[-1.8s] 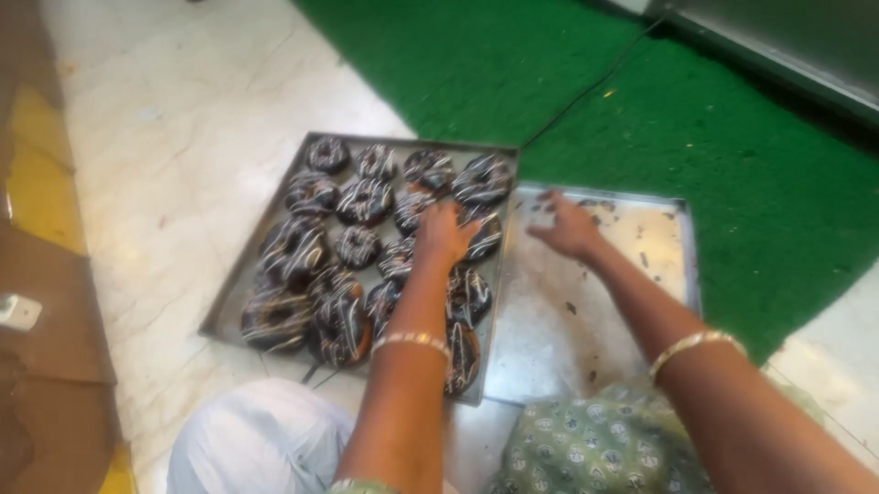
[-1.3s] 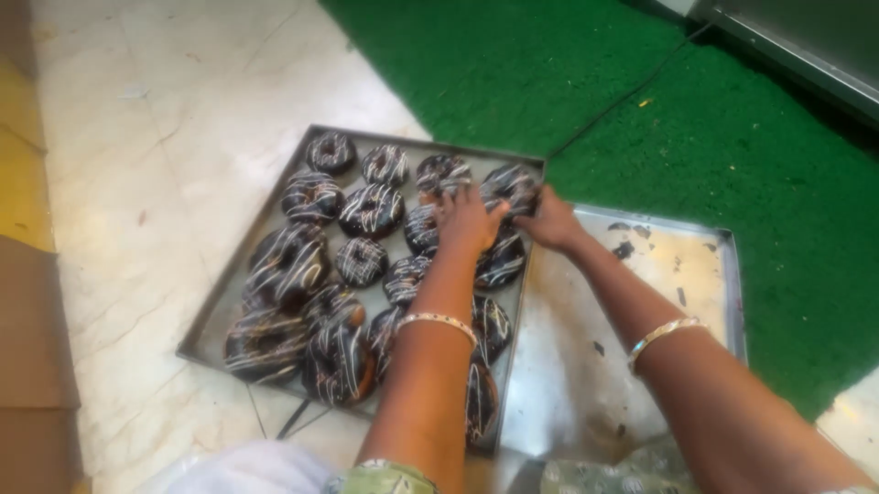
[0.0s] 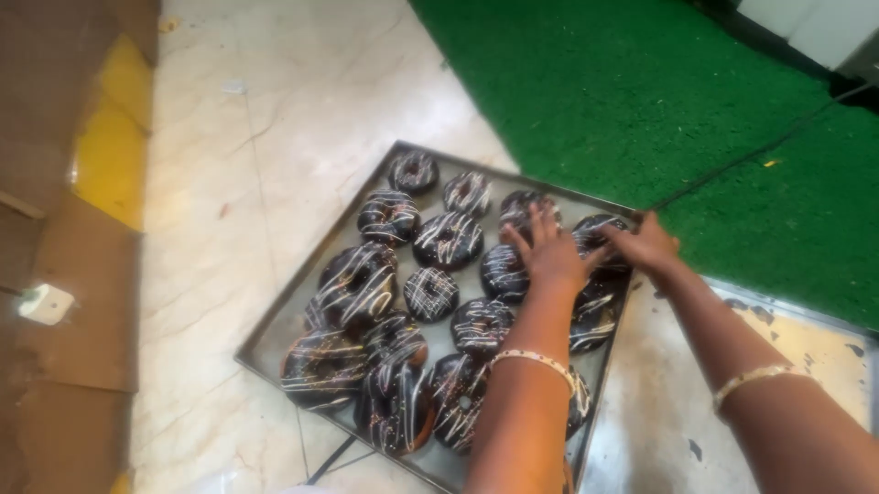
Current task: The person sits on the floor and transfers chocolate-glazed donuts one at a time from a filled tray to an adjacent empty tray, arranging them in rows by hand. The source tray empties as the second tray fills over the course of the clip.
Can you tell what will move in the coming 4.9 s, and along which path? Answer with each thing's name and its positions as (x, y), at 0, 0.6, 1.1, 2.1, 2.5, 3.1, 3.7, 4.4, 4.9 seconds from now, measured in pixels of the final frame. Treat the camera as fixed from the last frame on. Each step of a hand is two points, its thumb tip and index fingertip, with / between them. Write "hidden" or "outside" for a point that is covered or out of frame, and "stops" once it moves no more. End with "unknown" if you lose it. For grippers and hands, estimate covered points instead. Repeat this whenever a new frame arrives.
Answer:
chocolate-glazed donut with white drizzle: (600, 240) (608, 243) (689, 240) (709, 310) (707, 316) (709, 307) stops
chocolate-glazed donut with white drizzle: (591, 313) (591, 313) (591, 313) (591, 313) (591, 313) (591, 313) (587, 329) (593, 334) (599, 317)
left hand: (613, 256)/(564, 226) (598, 269)/(572, 233) (675, 247)/(650, 207) (714, 303)/(690, 273) (710, 304)/(692, 274) (578, 310)/(569, 286) (573, 304)/(555, 276) (590, 324)/(529, 288) (608, 301)/(558, 285)
right hand: (599, 228)/(639, 213) (604, 237)/(632, 225) (706, 227)/(719, 216) (719, 285)/(745, 283) (721, 286)/(735, 284) (625, 311)/(644, 290) (612, 342)/(632, 313) (594, 330)/(624, 301) (616, 307)/(633, 295)

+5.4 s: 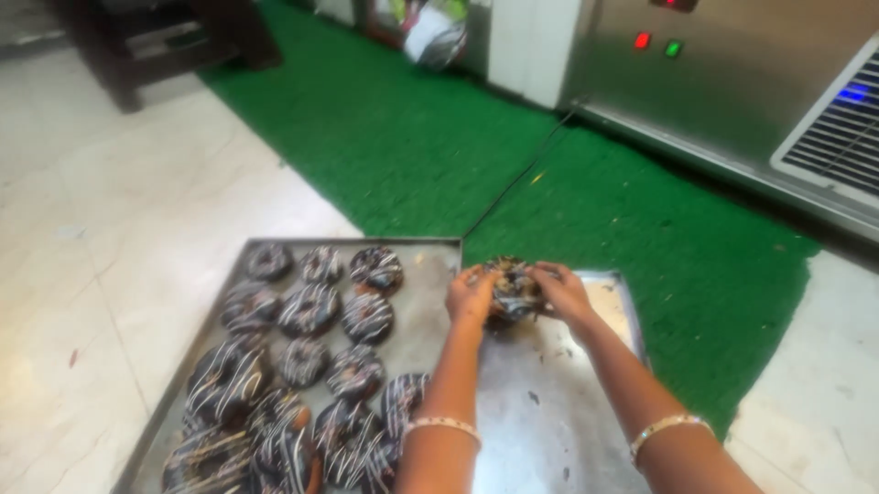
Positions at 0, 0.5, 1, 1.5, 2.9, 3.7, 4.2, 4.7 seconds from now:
chocolate-glazed donut with white drizzle: (511, 290) (562, 289) (552, 289) (551, 287) (558, 299) stops
small chocolate-glazed donut with white drizzle: (367, 317) (367, 317) (367, 317) (367, 317) (367, 317) (377, 312) (445, 291) (580, 291)
left hand: (500, 273)/(481, 269) (562, 281)/(537, 261) (542, 283)/(529, 274) (526, 290)/(522, 274) (348, 318)/(323, 312) (359, 304)/(332, 302) (427, 286)/(414, 280) (564, 289)/(550, 274)
right hand: (530, 271)/(536, 267) (582, 274)/(581, 271) (578, 272)/(576, 272) (580, 269)/(578, 273) (416, 313)/(423, 306) (387, 301)/(399, 298) (464, 277)/(468, 279) (602, 279)/(603, 278)

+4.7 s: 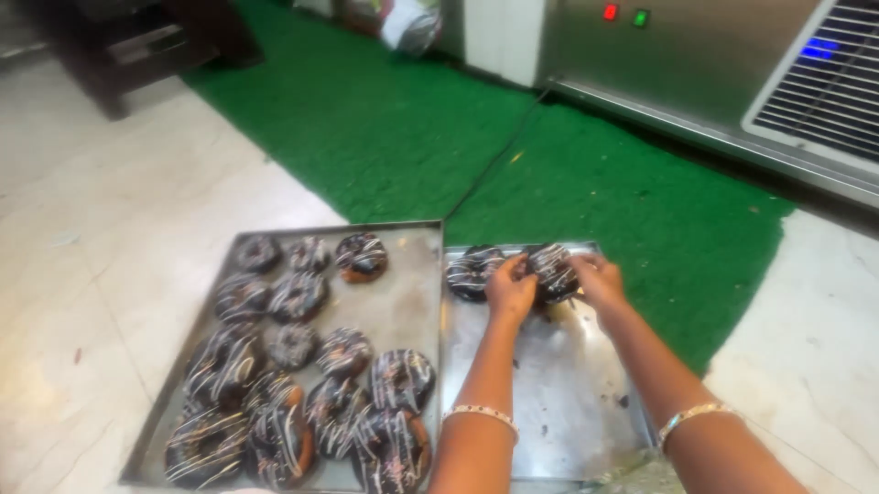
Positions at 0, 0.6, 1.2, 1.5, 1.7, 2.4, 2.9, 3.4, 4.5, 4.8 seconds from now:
small chocolate-glazed donut with white drizzle: (551, 272) (580, 272) (582, 283) (576, 292) stops
chocolate-glazed donut with white drizzle: (401, 380) (401, 380) (401, 380) (401, 380) (401, 380) (399, 387) (399, 362) (471, 322) (472, 329) (472, 334)
left hand: (533, 270)/(521, 256) (570, 280)/(558, 253) (530, 296)/(528, 274) (429, 340)/(434, 320) (383, 367)/(381, 346) (395, 400)/(381, 365) (393, 368)/(382, 329) (462, 326)/(448, 297) (463, 335)/(450, 301) (456, 335)/(446, 309)
right hand: (569, 258)/(572, 258) (597, 264)/(603, 259) (596, 271)/(598, 264) (527, 302)/(528, 285) (462, 332)/(462, 315) (392, 371)/(405, 354) (405, 357)/(414, 333) (482, 308)/(492, 302) (492, 332)/(499, 316) (489, 334)/(499, 319)

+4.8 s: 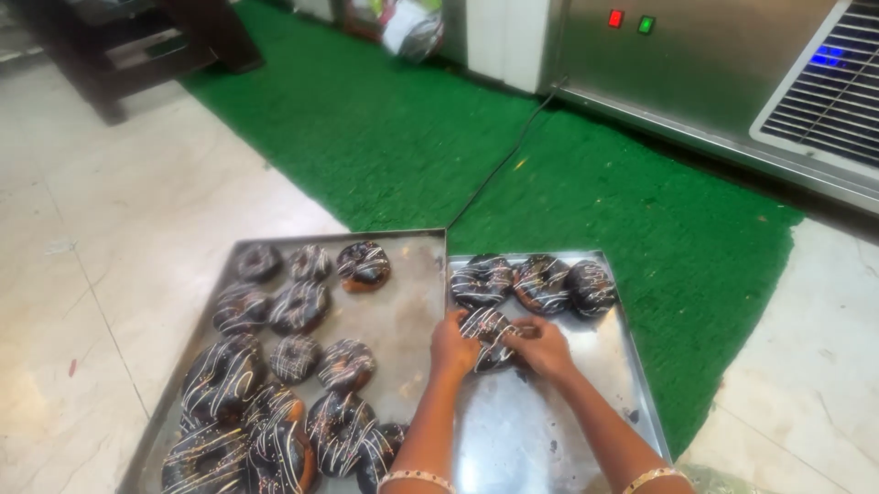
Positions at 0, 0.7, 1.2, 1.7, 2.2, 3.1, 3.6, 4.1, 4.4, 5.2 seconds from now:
small chocolate-glazed donut with white drizzle: (346, 365) (346, 365) (346, 365) (346, 365) (353, 377) (433, 332) (540, 332) (551, 335) (549, 339) (541, 347)
left hand: (471, 339)/(460, 312) (465, 330)/(462, 310) (350, 371)/(340, 363) (326, 376)/(314, 390) (340, 368)/(299, 385) (421, 326)/(403, 322) (519, 331)/(501, 311) (533, 358)/(515, 303) (521, 361)/(527, 307) (425, 356)/(416, 340)
right hand: (506, 338)/(515, 322) (496, 328)/(509, 312) (418, 354)/(418, 341) (376, 378)/(387, 351) (372, 377)/(381, 352) (448, 332)/(459, 313) (554, 326)/(560, 315) (563, 331)/(573, 325) (560, 336)/(575, 328) (516, 341)/(524, 308)

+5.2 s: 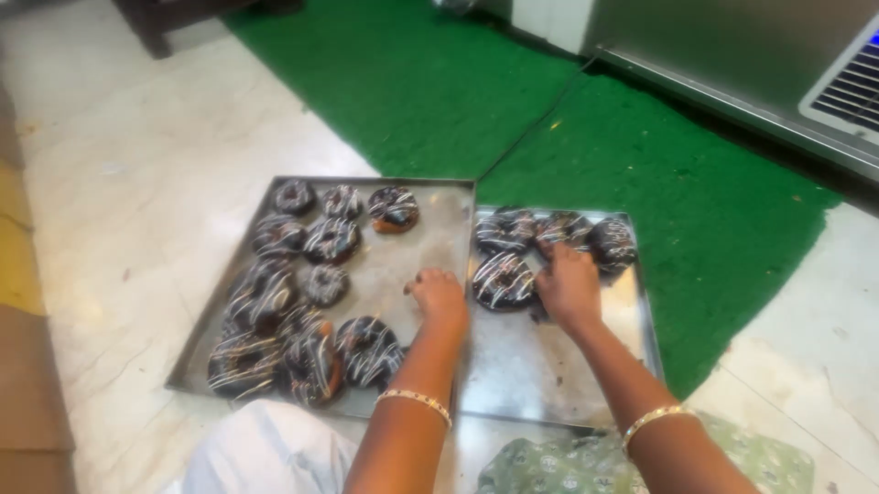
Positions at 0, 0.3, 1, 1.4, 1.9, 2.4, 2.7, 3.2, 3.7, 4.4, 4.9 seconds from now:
large chocolate-glazed donut with white drizzle: (425, 386) (425, 386) (431, 379) (445, 344) (547, 288) (627, 290) (624, 295) (618, 302) (619, 298) (638, 276) (631, 254)
left hand: (454, 288)/(446, 274) (413, 331)/(402, 312) (422, 375)/(420, 344) (444, 340)/(450, 279) (544, 283)/(528, 275) (612, 295)/(587, 264) (608, 291)/(581, 261) (597, 304)/(593, 276) (618, 291)/(582, 266) (576, 300)/(561, 250) (570, 312)/(558, 248)
right hand: (542, 276)/(552, 247) (454, 313)/(460, 290) (439, 373)/(432, 327) (457, 336)/(458, 311) (579, 275)/(568, 281) (651, 286)/(660, 280) (644, 295)/(654, 281) (633, 291)/(652, 286) (638, 273)/(636, 279) (639, 255)/(653, 256) (641, 237)/(659, 233)

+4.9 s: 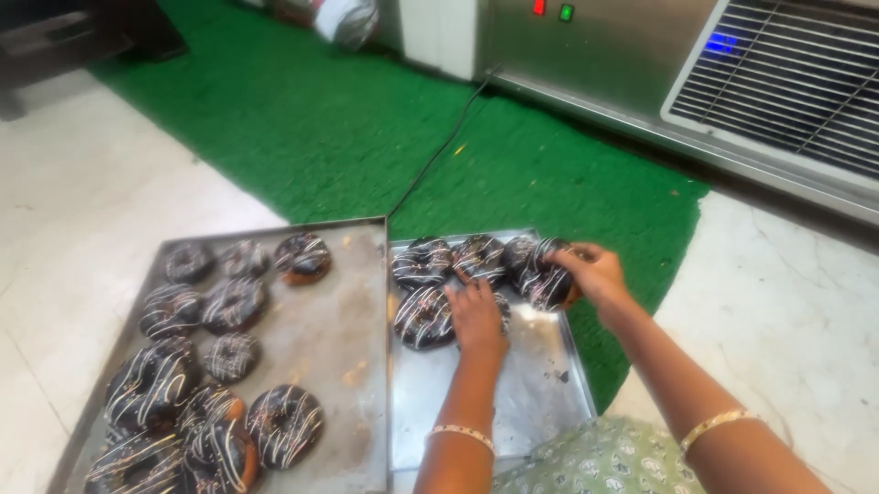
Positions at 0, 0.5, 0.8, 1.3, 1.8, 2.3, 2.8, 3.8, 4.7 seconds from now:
small chocolate-glazed donut with white drizzle: (492, 313) (541, 318) (558, 314) (566, 307) (566, 307) (566, 307) (566, 307) (566, 307) hidden
large chocolate-glazed donut with white drizzle: (547, 274) (546, 269) (539, 275) (498, 301) (495, 314) (487, 315) (484, 319) (492, 314) (492, 314)
left hand: (499, 339)/(478, 276) (554, 347)/(514, 286) (565, 332)/(518, 283) (481, 314)/(465, 298) (484, 331)/(461, 306) (434, 336)/(420, 275) (430, 345)/(419, 282) (222, 299)/(198, 312) (237, 290)/(216, 306)
right hand: (552, 256)/(569, 249) (556, 246)/(570, 244) (547, 252)/(558, 250) (508, 282)/(524, 277) (503, 302)/(514, 287) (483, 347)/(483, 274) (454, 325)/(460, 262) (263, 301)/(286, 290) (264, 276)/(279, 276)

